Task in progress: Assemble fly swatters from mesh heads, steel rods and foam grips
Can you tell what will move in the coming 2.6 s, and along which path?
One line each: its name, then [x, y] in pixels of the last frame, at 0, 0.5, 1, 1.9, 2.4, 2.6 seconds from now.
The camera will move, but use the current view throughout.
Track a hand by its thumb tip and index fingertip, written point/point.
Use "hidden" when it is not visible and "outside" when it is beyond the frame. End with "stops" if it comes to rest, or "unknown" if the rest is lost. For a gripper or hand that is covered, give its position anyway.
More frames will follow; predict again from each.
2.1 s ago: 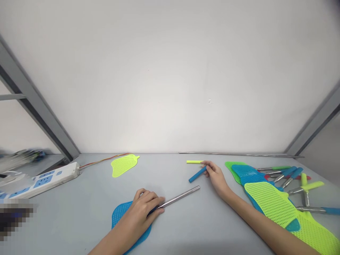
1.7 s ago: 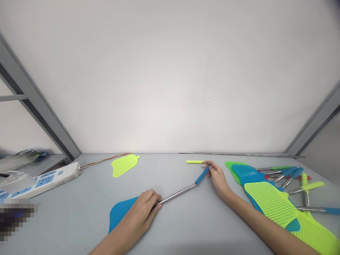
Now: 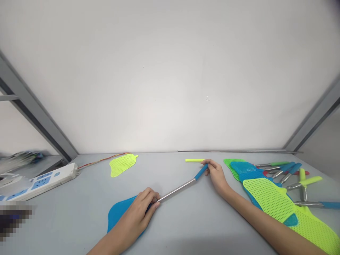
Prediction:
blue mesh swatter head with steel rod: [123, 210] [120, 216] [117, 217] [117, 225] [112, 230] [108, 220]
blue foam grip: [201, 172] [200, 176] [197, 189] [188, 210] [187, 211] [183, 212]
left hand: [159, 202]/[159, 206] [158, 207]/[159, 210] [159, 213]/[161, 215] [156, 228]/[158, 238] [157, 228]/[160, 237] [155, 223]/[158, 228]
right hand: [209, 164]/[202, 163] [207, 166]/[201, 166] [201, 173]/[194, 176] [186, 196]/[185, 211] [183, 196]/[180, 209] [183, 206]/[191, 222]

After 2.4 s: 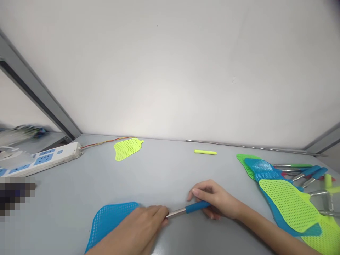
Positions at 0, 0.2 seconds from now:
blue mesh swatter head with steel rod: [117, 218] [112, 207]
left hand: [165, 221]/[168, 229] [163, 216]/[165, 219]
right hand: [195, 191]/[189, 202] [195, 201]/[202, 218]

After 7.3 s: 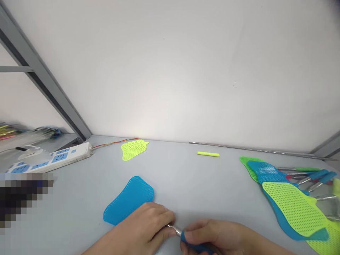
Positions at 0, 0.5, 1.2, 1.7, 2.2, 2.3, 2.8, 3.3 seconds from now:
blue mesh swatter head with steel rod: [131, 201] [133, 196] [129, 194] [131, 192] [134, 190] [134, 190] [130, 188] [121, 191]
blue foam grip: [197, 246] [197, 246] [196, 245] [193, 244] [196, 246] [196, 246] [198, 243] [195, 208]
left hand: [176, 230]/[169, 237] [176, 229]/[171, 231] [166, 229]/[172, 196] [166, 230]/[172, 194] [168, 225]/[160, 217] [167, 224]/[161, 217] [166, 220]/[158, 212] [165, 205]/[155, 204]
right hand: [188, 238]/[188, 254] [188, 235]/[186, 253] [188, 235]/[182, 254] [182, 242]/outside [182, 237]/[182, 252] [182, 238]/[182, 253] [187, 237]/[181, 249] [196, 214]/[193, 212]

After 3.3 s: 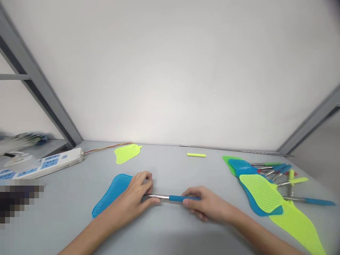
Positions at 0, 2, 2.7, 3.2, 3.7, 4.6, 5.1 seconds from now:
blue mesh swatter head with steel rod: [116, 193] hidden hidden hidden [255, 190] stops
blue foam grip: [185, 199] hidden hidden hidden [306, 185] stops
yellow-green mesh swatter head: [127, 153] [127, 153] [126, 154] [128, 154] [132, 158] stops
left hand: [159, 199]/[150, 199] [161, 198]/[166, 194] [137, 169]/[138, 162] [132, 168]/[131, 160] [136, 173]/[138, 167] [137, 177]/[139, 168] unknown

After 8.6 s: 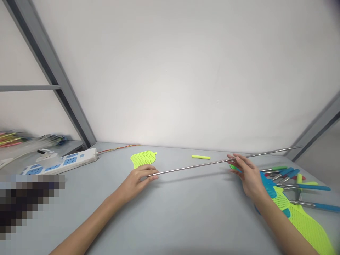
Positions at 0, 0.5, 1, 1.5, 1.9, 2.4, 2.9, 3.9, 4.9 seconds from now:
long telescopic steel rod: [222, 161] [232, 176] [232, 173] [231, 173] [231, 174] [236, 175] [235, 178] [235, 180] [235, 182]
left hand: [157, 175]/[161, 178] [156, 174]/[160, 176] [157, 175]/[160, 178] [159, 177]/[159, 185] [158, 177]/[155, 186] [160, 181]/[153, 192] [168, 192]/[161, 203] stops

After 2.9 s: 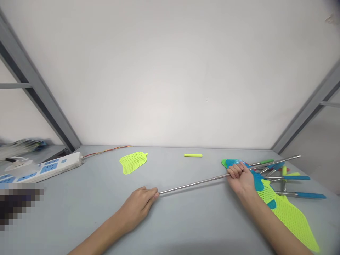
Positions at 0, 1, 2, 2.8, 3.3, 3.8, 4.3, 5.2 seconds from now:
long telescopic steel rod: [225, 176] [225, 177] [225, 180] [228, 177] [239, 185] [230, 185] [238, 181] [231, 179]
left hand: [158, 194]/[151, 207] [157, 194]/[150, 206] [159, 196]/[150, 208] [167, 201]/[160, 215] [172, 211]/[164, 225] [176, 214]/[168, 229] [171, 203]/[165, 218] [166, 200]/[160, 215]
right hand: [239, 162]/[244, 171] [237, 164]/[241, 173] [233, 167]/[237, 177] [213, 169]/[216, 180] [211, 178]/[211, 195] [207, 179]/[206, 195] [213, 173]/[213, 187] [215, 169]/[218, 179]

